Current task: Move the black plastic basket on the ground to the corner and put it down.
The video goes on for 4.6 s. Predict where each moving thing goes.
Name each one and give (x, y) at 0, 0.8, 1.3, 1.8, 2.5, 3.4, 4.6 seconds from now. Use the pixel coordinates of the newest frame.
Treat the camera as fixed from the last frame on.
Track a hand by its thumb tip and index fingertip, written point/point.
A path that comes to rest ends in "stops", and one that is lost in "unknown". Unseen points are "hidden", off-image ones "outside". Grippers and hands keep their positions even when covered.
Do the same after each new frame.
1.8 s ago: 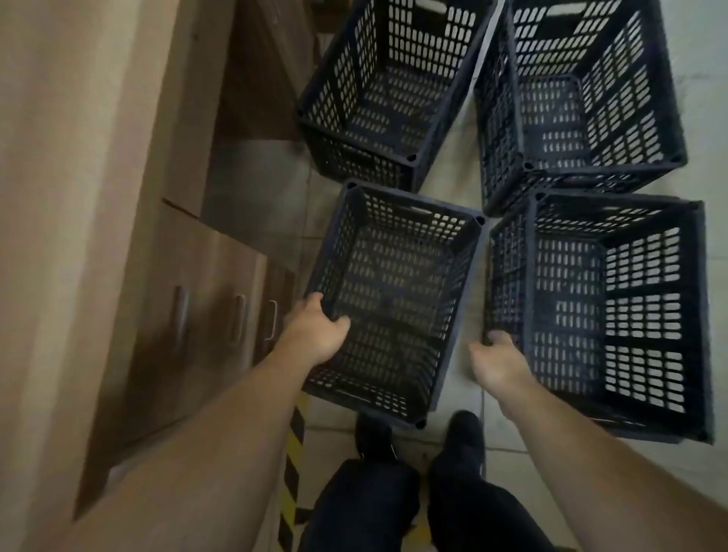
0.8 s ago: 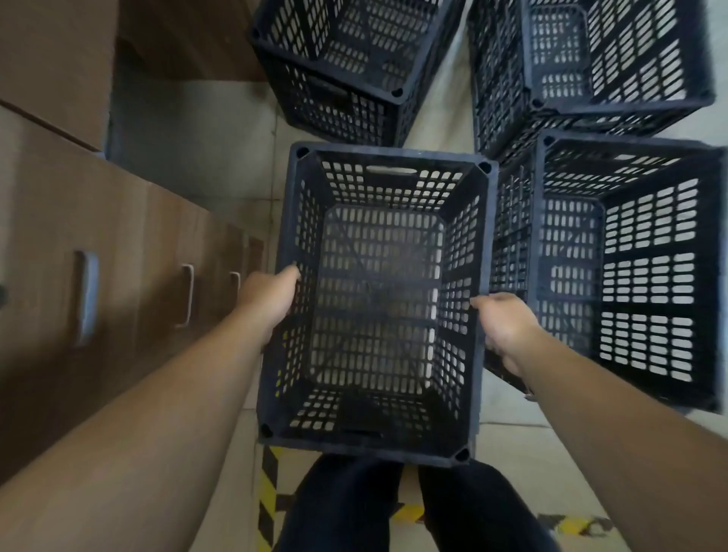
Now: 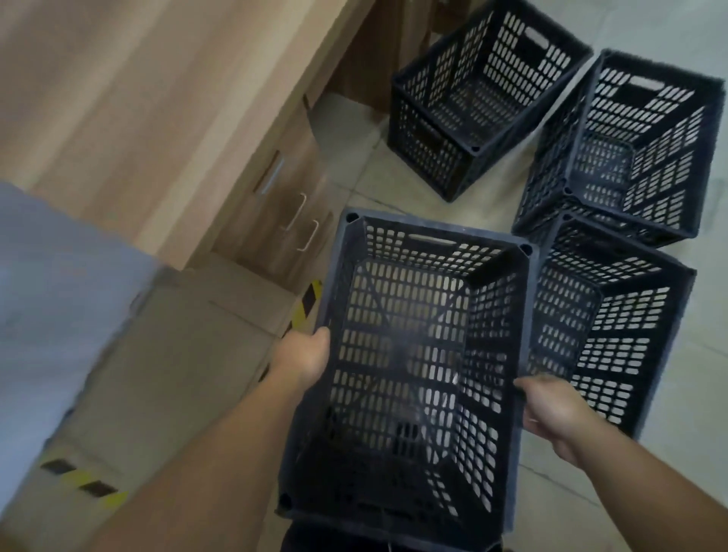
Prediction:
black plastic basket: (409, 376) (244, 474) (162, 452) (150, 417) (153, 407) (127, 404) (127, 404)
left hand: (320, 330)/(320, 353) (86, 545)/(118, 551) outside outside/(33, 503) (37, 488)/(42, 493) (63, 459)/(64, 430) (550, 350)/(530, 325)
right hand: (517, 384)/(511, 389) (257, 443)/(259, 449) (125, 413)/(135, 411) (100, 382)/(112, 382) (94, 389)/(116, 364) (139, 419)/(176, 380) (669, 402)/(678, 399)

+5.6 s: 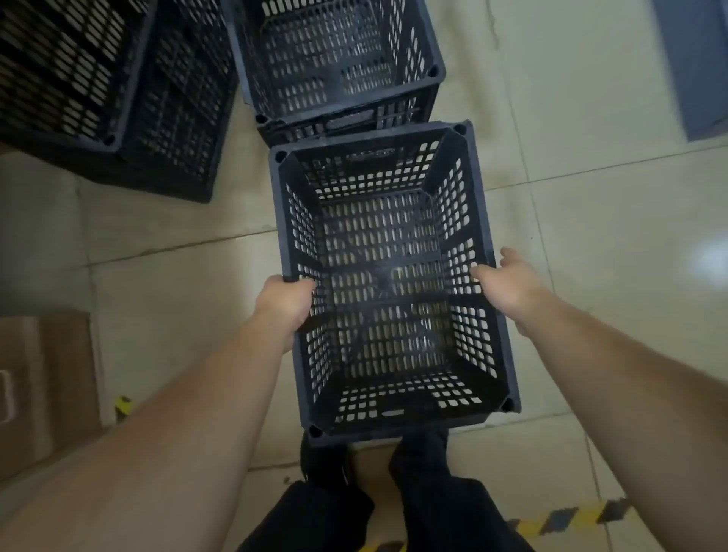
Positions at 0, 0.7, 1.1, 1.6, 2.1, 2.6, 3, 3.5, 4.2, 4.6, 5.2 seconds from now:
black plastic basket: (389, 285) (367, 341) (321, 408) outside outside outside outside outside outside hidden hidden
left hand: (306, 285)/(293, 283) (196, 382)/(198, 380) outside outside outside outside outside outside outside unknown
right hand: (476, 265)/(494, 252) (476, 330)/(471, 341) (384, 441)/(389, 460) outside outside outside outside outside outside unknown

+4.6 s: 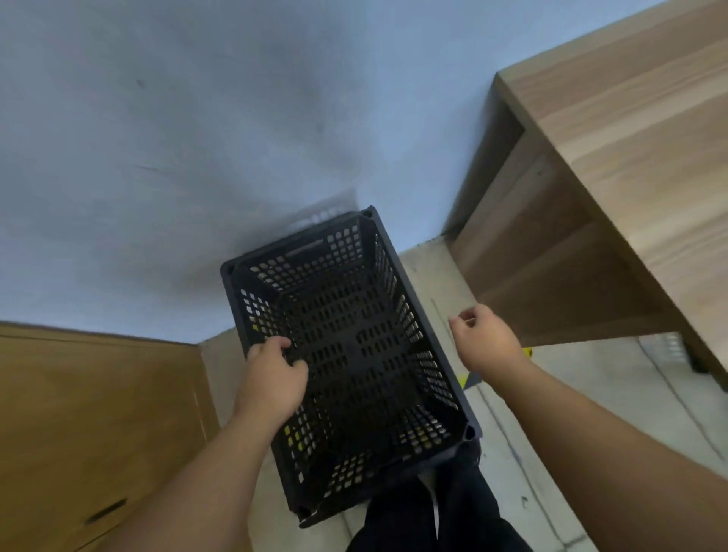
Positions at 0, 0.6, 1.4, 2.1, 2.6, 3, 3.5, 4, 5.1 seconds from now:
left hand: (298, 356)/(287, 336) (535, 388)/(524, 354) outside outside outside outside outside outside outside
right hand: (453, 313)/(461, 317) (668, 415)/(655, 415) outside outside outside outside outside outside outside

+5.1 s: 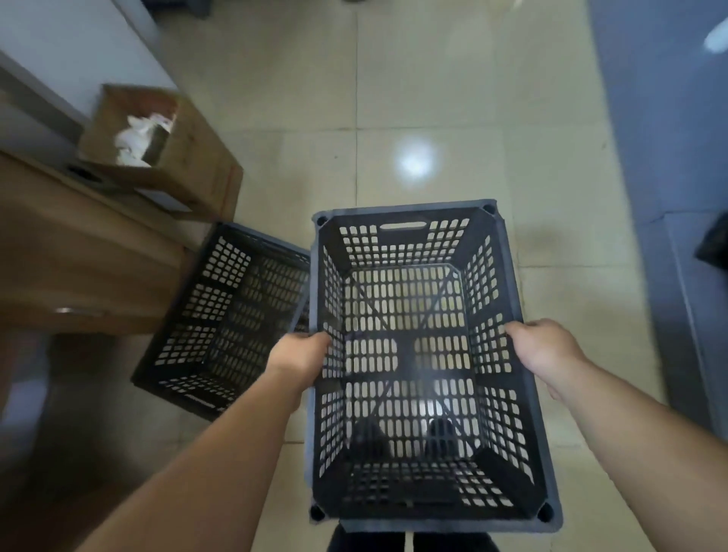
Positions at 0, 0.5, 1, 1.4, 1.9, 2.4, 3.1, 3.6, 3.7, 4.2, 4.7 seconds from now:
black plastic basket: (421, 364) (360, 363) outside outside hidden hidden hidden hidden hidden hidden hidden
left hand: (324, 340)/(329, 347) (175, 380)/(184, 401) outside unknown
right hand: (512, 323)/(516, 342) (466, 263)/(479, 292) (228, 387)/(298, 392) outside unknown

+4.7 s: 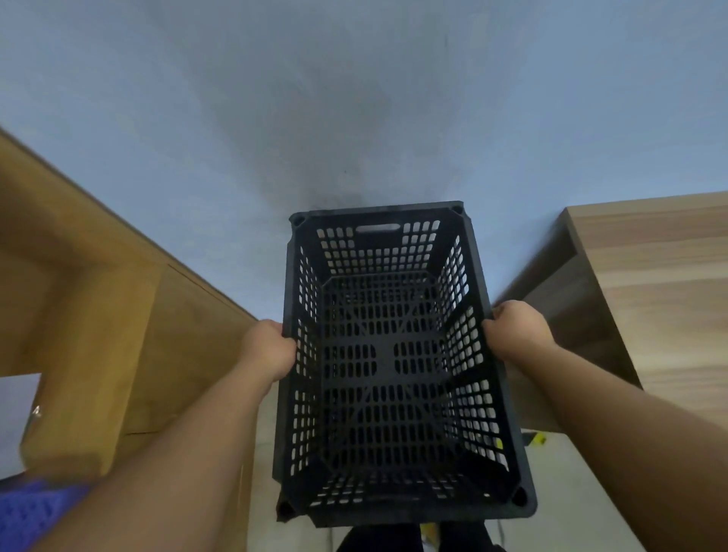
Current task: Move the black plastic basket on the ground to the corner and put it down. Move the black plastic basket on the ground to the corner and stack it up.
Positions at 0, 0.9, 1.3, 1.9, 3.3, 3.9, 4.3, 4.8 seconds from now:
black plastic basket: (392, 362) (398, 364) (428, 360) stops
left hand: (287, 340)/(294, 344) (291, 332)/(285, 328) (343, 309)/(334, 283) (684, 382)/(649, 338) outside outside outside outside
right hand: (492, 325)/(491, 334) (495, 318)/(499, 326) (532, 317)/(541, 312) outside outside outside outside outside

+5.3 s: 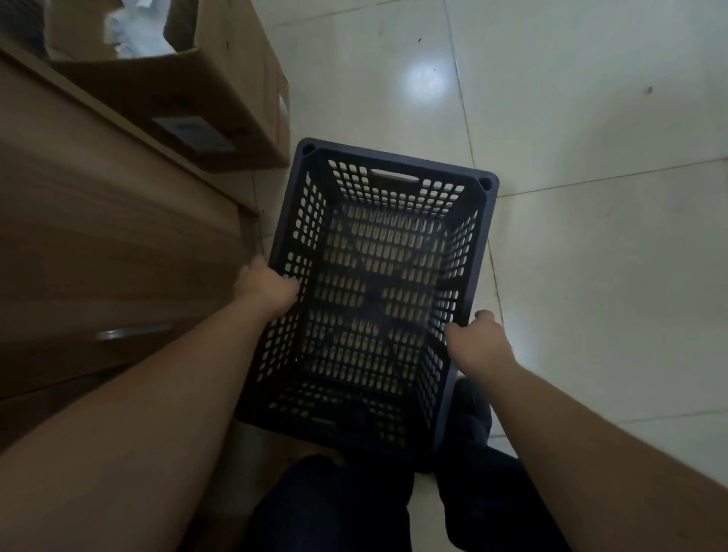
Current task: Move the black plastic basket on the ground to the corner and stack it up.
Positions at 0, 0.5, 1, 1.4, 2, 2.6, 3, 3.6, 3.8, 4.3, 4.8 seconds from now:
black plastic basket: (370, 298) (386, 305) (634, 307) hidden hidden hidden hidden hidden hidden hidden hidden
left hand: (295, 277)/(265, 264) (291, 265)/(287, 278) (181, 71)/(243, 176) unknown
right hand: (452, 325)/(470, 323) (500, 308)/(496, 317) outside unknown

